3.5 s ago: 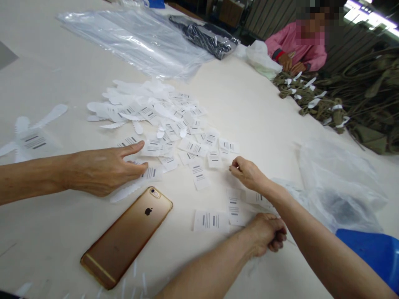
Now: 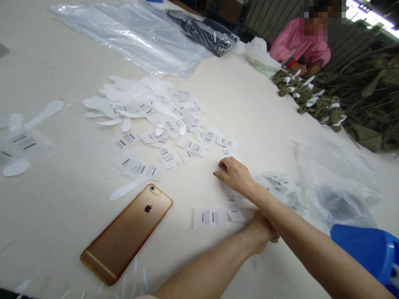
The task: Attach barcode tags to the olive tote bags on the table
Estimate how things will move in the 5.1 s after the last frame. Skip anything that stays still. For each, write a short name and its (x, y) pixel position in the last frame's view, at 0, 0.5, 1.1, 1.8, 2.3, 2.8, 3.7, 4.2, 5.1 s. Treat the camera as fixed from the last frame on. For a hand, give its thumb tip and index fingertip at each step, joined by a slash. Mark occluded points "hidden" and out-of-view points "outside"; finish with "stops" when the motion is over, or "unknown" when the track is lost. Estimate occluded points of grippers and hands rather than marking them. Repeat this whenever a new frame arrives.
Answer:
bunch of barcode tags on strings: (274, 188) (259, 192) (263, 193) (266, 193) (270, 191) (268, 190) (270, 190) (268, 191) (272, 189)
white barcode tag: (223, 168) (233, 163) (245, 167) (254, 170) (279, 178) (295, 205) hidden hidden hidden
white barcode tag: (226, 142) (226, 142) (226, 142) (226, 142) (226, 142) (226, 142) (226, 142) (225, 148) (255, 125)
left hand: (283, 213)/(278, 219) (283, 218)/(279, 221) (282, 217)/(280, 222) (283, 217)/(280, 221) (282, 213)/(278, 216) (281, 205)/(280, 216) (288, 221)/(280, 223) (285, 225)/(280, 223) (283, 212)/(279, 217)
right hand: (218, 171)/(221, 169) (230, 158)/(234, 162) (255, 154)/(256, 155) (261, 151)/(260, 152) (314, 157)/(316, 152) (297, 219)/(284, 216) (233, 164)/(238, 160) (234, 163)/(235, 166) (312, 149)/(316, 146)

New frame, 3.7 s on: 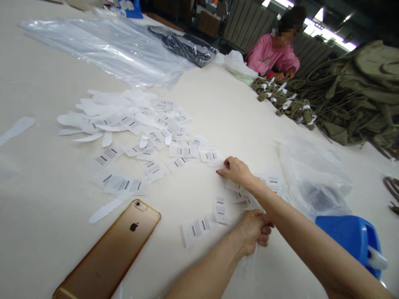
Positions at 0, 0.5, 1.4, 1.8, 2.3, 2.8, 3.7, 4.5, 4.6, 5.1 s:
bunch of barcode tags on strings: (256, 191) (254, 192) (257, 190) (254, 186) (253, 187) (254, 180) (257, 183) (258, 184) (258, 184) (254, 186)
white barcode tag: (209, 156) (208, 155) (229, 134) (240, 166) hidden hidden hidden hidden hidden hidden
white barcode tag: hidden hidden (211, 157) (211, 157) (211, 157) (211, 157) (211, 157) (206, 155) (206, 156) (252, 116)
left hand: (274, 220)/(268, 223) (272, 224)/(267, 222) (269, 211)/(266, 217) (262, 202)/(265, 211) (262, 204)/(262, 212) (258, 203)/(256, 212) (261, 211)/(256, 212) (262, 214)/(257, 215) (263, 210)/(257, 214) (265, 202)/(264, 213)
right hand: (220, 169)/(224, 165) (221, 167)/(222, 170) (285, 150)/(288, 147) (284, 240)/(281, 239) (274, 256)/(267, 251) (238, 192)/(243, 195) (216, 167)/(216, 170) (215, 170)/(214, 173) (216, 170)/(215, 173) (262, 126)/(265, 122)

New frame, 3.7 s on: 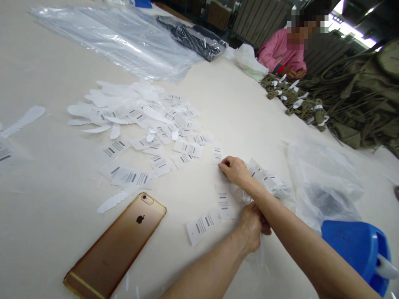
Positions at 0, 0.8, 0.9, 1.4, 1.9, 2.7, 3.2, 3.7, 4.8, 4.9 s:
bunch of barcode tags on strings: (265, 183) (265, 185) (266, 184) (261, 186) (259, 183) (253, 181) (243, 184) (247, 184) (252, 184) (254, 184)
white barcode tag: (218, 154) (213, 152) (212, 154) (264, 113) (245, 140) (254, 174) hidden hidden hidden hidden
white barcode tag: hidden hidden hidden hidden hidden (200, 139) (200, 139) (200, 139) (203, 135) (208, 131)
left hand: (268, 212)/(262, 213) (268, 214)/(263, 215) (270, 211)/(263, 214) (272, 203)/(271, 213) (270, 201)/(267, 211) (264, 197)/(262, 207) (268, 201)/(263, 210) (263, 198)/(263, 210) stops
right hand: (222, 164)/(222, 167) (221, 168)/(220, 171) (222, 168)/(221, 171) (276, 124)/(278, 120) (317, 141)/(322, 136) (270, 265)/(268, 267) (216, 142)/(210, 133) (214, 132)/(209, 126) (220, 126)/(221, 127) (227, 128)/(227, 127)

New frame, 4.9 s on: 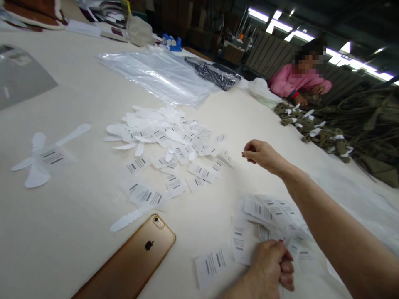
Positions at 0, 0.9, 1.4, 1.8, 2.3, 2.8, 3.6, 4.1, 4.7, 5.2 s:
bunch of barcode tags on strings: (273, 219) (276, 217) (281, 227) (275, 222) (278, 227) (271, 225) (272, 223) (277, 224) (282, 234) (269, 230)
white barcode tag: (225, 156) (290, 223) (280, 231) (277, 208) hidden hidden hidden hidden hidden hidden
white barcode tag: hidden (265, 187) (265, 187) (265, 187) (265, 187) (258, 179) (288, 221) (296, 224) hidden hidden
white barcode tag: hidden (243, 212) (243, 212) (243, 212) (243, 212) (243, 212) (243, 212) (243, 212) (243, 212) (247, 193)
left hand: (285, 239)/(287, 255) (302, 250)/(292, 255) (303, 253)/(300, 261) (294, 244)/(289, 254) (296, 255)/(295, 267) (290, 247)/(292, 263) (286, 238)/(288, 254) (292, 243)/(300, 261) (306, 267)/(297, 271) (308, 270)/(299, 274)
right hand: (244, 154)/(244, 154) (332, 268)/(323, 272) outside outside (310, 230)/(305, 223) (260, 183)/(260, 185) (314, 239)/(299, 228) (321, 238)/(303, 229) (244, 212)/(241, 199) (244, 190)/(241, 195)

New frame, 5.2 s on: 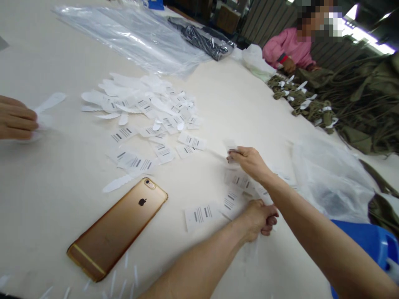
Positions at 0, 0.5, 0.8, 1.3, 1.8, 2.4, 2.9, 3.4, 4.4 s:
bunch of barcode tags on strings: (252, 186) (259, 184) (261, 184) (263, 187) (257, 192) (257, 183) (263, 185) (249, 181) (255, 182)
white barcode tag: (231, 149) (268, 141) (275, 138) (246, 152) (232, 153) (255, 119) (369, 59) (271, 183) hidden
left hand: (281, 211)/(274, 214) (280, 206)/(274, 212) (279, 207)/(274, 212) (281, 205)/(275, 213) (282, 206)/(276, 213) (279, 203)/(275, 213) (280, 205)/(275, 212) (275, 199)/(276, 210) (273, 208)/(266, 210)
right hand: (231, 155)/(229, 159) (262, 138)/(258, 138) (268, 136)/(266, 138) (250, 151)/(246, 146) (234, 169)/(238, 168) (258, 134)/(258, 136) (334, 93)/(337, 98) (281, 188)/(283, 189) (205, 154)/(201, 147)

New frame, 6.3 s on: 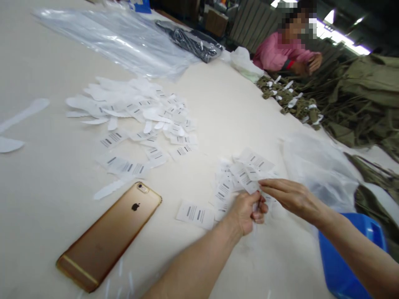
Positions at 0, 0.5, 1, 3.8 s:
bunch of barcode tags on strings: (243, 179) (235, 189) (237, 183) hidden
left hand: (262, 191)/(262, 200) (265, 202)/(258, 203) (261, 200)/(253, 203) unknown
right hand: (273, 194)/(258, 191) (221, 164)/(217, 164) (196, 153)/(199, 156) (192, 146)/(187, 145)

